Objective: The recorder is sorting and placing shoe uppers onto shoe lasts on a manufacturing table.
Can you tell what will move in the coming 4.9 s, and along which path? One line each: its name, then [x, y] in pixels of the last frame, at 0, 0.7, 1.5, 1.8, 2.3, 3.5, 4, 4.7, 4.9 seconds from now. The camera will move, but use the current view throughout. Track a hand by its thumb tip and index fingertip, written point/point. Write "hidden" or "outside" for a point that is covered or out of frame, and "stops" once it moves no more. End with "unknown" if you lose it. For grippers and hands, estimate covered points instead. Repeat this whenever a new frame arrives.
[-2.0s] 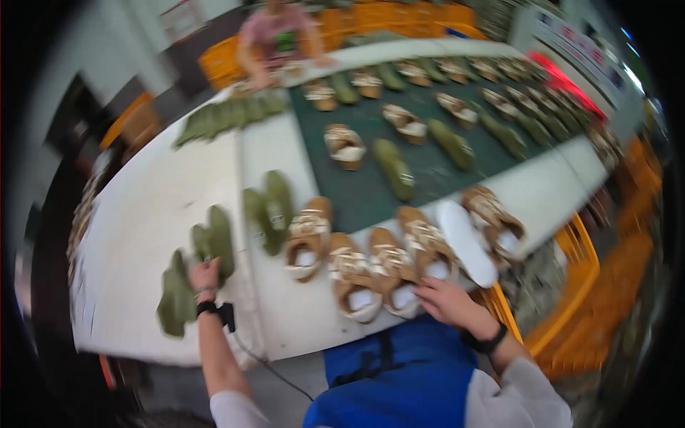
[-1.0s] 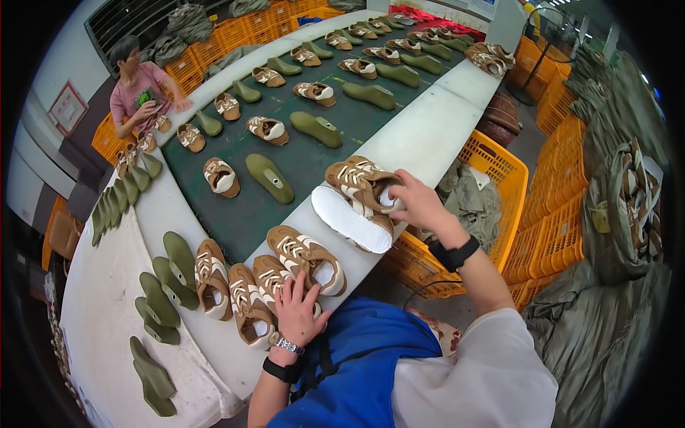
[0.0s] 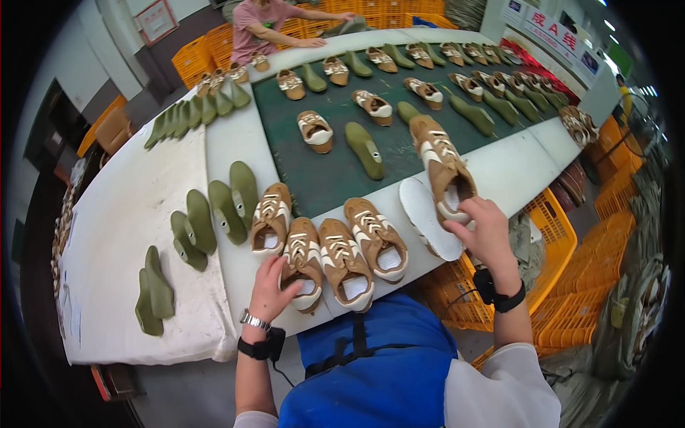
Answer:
brown and white sneaker upper: [444, 171] [392, 237] [385, 233] [385, 230] [385, 232] [302, 229] [317, 257] stops
brown and white sneaker upper: [271, 220] [271, 220] [273, 224] [266, 208] [216, 138] stops
left hand: [300, 287]/[286, 258] [341, 299]/[321, 263] [275, 261]/[263, 251] [266, 243]/[251, 238] [318, 180]/[306, 156] [290, 253]/[287, 237] [297, 254]/[301, 245] [304, 265]/[305, 247] [302, 266]/[303, 248]
right hand: [447, 228]/[458, 217] [412, 280]/[417, 265] [394, 278]/[404, 263] [394, 276]/[402, 260] [394, 279]/[405, 264] [323, 244]/[320, 226] [445, 226]/[452, 214] [422, 249]/[428, 240] [459, 220]/[461, 217]

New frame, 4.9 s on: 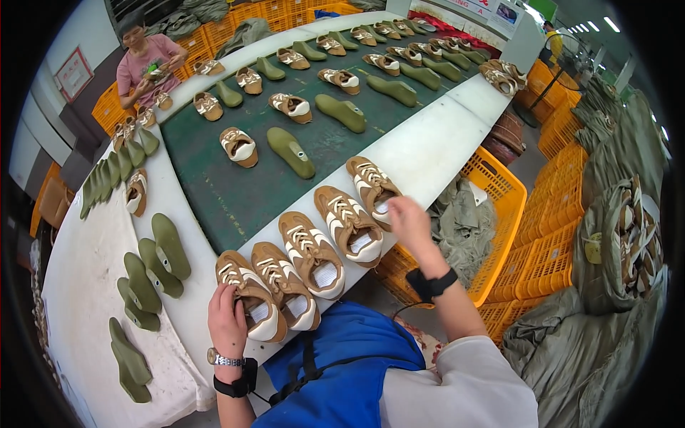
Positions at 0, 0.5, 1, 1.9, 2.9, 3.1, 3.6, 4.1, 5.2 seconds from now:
brown and white sneaker upper: [249, 294] [246, 294] [240, 295] [240, 295] [240, 295] [240, 295] [241, 295] [228, 283] [195, 156]
brown and white sneaker upper: [375, 190] [379, 197] [364, 200] stops
green plastic shoe last: [170, 245] [170, 245] [170, 245] [178, 234] [229, 195] stops
green plastic shoe last: [130, 351] [130, 351] [130, 351] [139, 329] stops
green plastic shoe last: [131, 376] [131, 376] [131, 376] [131, 376] [142, 355] stops
left hand: [238, 304]/[233, 287] [237, 306]/[220, 286] [177, 356]/[158, 348] [139, 339]/[141, 336] [146, 365]/[134, 362] [147, 365]/[133, 363] [241, 316]/[211, 290] [230, 292]/[215, 276] unknown
right hand: [387, 212]/[388, 208] [399, 202]/[399, 197] [278, 244]/[267, 235] [183, 259]/[178, 251] [238, 209]/[236, 209] [236, 209]/[233, 206] [315, 279]/[302, 269] [276, 283]/[257, 263] [218, 170]/[211, 147]

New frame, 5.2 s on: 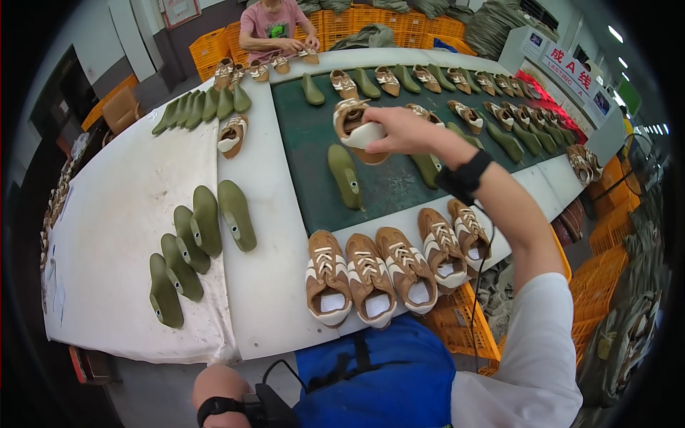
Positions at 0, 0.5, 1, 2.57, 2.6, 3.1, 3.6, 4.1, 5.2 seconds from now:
brown and white sneaker upper: [360, 131] [306, 146] [317, 138] stops
brown and white sneaker upper: [407, 269] [407, 269] [407, 269] [347, 250] [347, 252] [337, 268] [334, 272] [325, 273] [344, 213]
right hand: [366, 154]/[362, 130] [316, 161]/[311, 148] [402, 195]/[382, 185] [385, 248]/[386, 233] [383, 249]/[384, 234] [360, 274]/[353, 257] [355, 277]/[344, 265] [353, 294]/[348, 276] [364, 233]/[360, 219]

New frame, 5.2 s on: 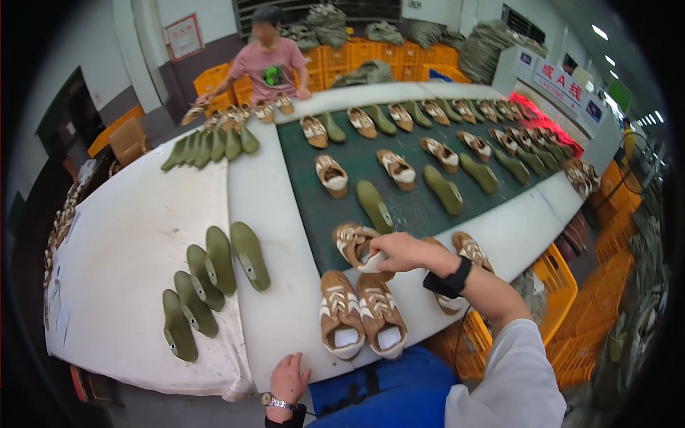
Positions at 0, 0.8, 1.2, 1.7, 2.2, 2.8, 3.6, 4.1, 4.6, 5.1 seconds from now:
brown and white sneaker upper: [362, 249] [411, 290] stops
green plastic shoe last: [249, 255] [249, 255] [249, 255] [249, 255] [249, 255] [283, 242] [318, 228] [314, 230] [329, 235] [329, 235]
green plastic shoe last: [197, 304] [197, 304] [197, 304] [195, 300] [220, 273] stops
green plastic shoe last: [179, 325] [179, 325] [173, 323] [176, 310] [199, 281] [201, 287] stops
left hand: [309, 371]/[300, 354] [330, 364]/[314, 331] [198, 342]/[174, 326] [199, 305]/[184, 311] [217, 283]/[207, 289] [275, 259]/[263, 232] [320, 242]/[312, 222] [318, 247]/[308, 226] [313, 284]/[310, 255] [368, 338]/[365, 314]
right hand: [383, 268]/[379, 255] [468, 288]/[472, 270] [499, 268]/[501, 260] [515, 318]/[514, 317] [499, 332]/[496, 333] [499, 284]/[505, 276] [492, 282]/[500, 273] [491, 279]/[497, 270] [492, 272]/[498, 259] [487, 259]/[488, 249]

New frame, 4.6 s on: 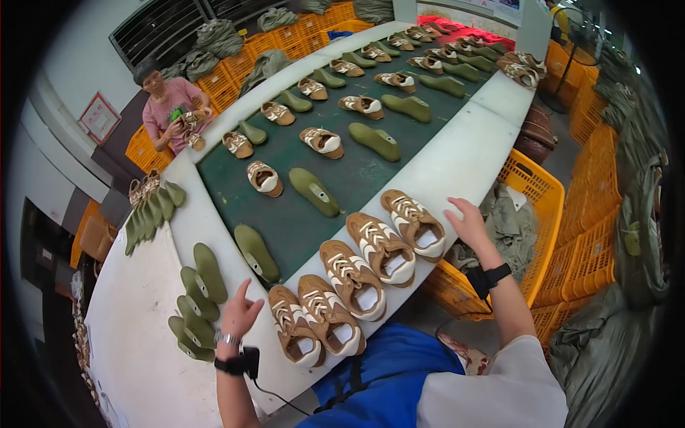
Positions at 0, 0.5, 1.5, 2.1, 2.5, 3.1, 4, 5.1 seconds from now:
brown and white sneaker upper: [413, 225] [393, 212] [307, 328] [296, 351] [297, 346] [300, 348] [296, 365] [304, 355]
left hand: [261, 304]/[247, 279] [308, 347]/[294, 326] [303, 353]/[295, 343] [310, 356]/[303, 349] [314, 354]/[304, 344] [316, 354]/[307, 347] outside/[127, 394] [197, 409]/[156, 362]
right hand: [446, 216]/[449, 199] [415, 218]/[414, 205] [321, 351]/[299, 341] [326, 356]/[302, 347] [325, 348]/[304, 341] [328, 350]/[308, 341] [333, 360]/[308, 356] [328, 362]/[305, 355]

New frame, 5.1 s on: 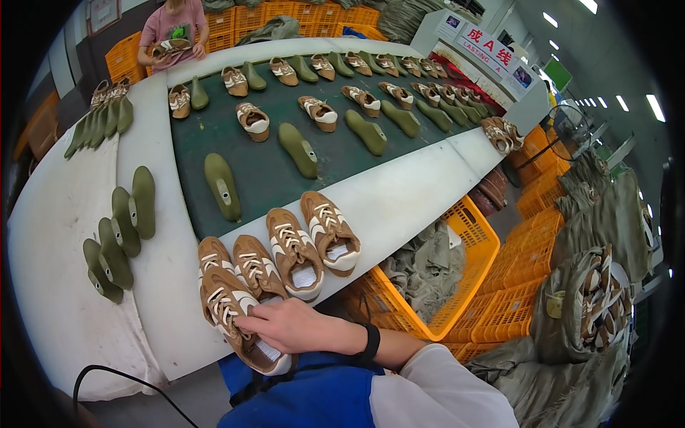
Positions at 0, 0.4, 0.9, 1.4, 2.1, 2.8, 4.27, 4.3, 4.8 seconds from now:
brown and white sneaker upper: [330, 232] [330, 232] [330, 232] [330, 232] [330, 232] [330, 232] [253, 237] [265, 236] [328, 218]
brown and white sneaker upper: [242, 319] [243, 300] [189, 289] [174, 196] [193, 155] [187, 159] stops
right hand: [262, 333]/[240, 320] [276, 312]/[252, 297] [227, 298]/[206, 268] [217, 233]/[208, 208] [208, 174]/[199, 162] [343, 234]/[333, 214] [267, 285]/[272, 266] [282, 280]/[287, 262] [353, 240]/[357, 229]

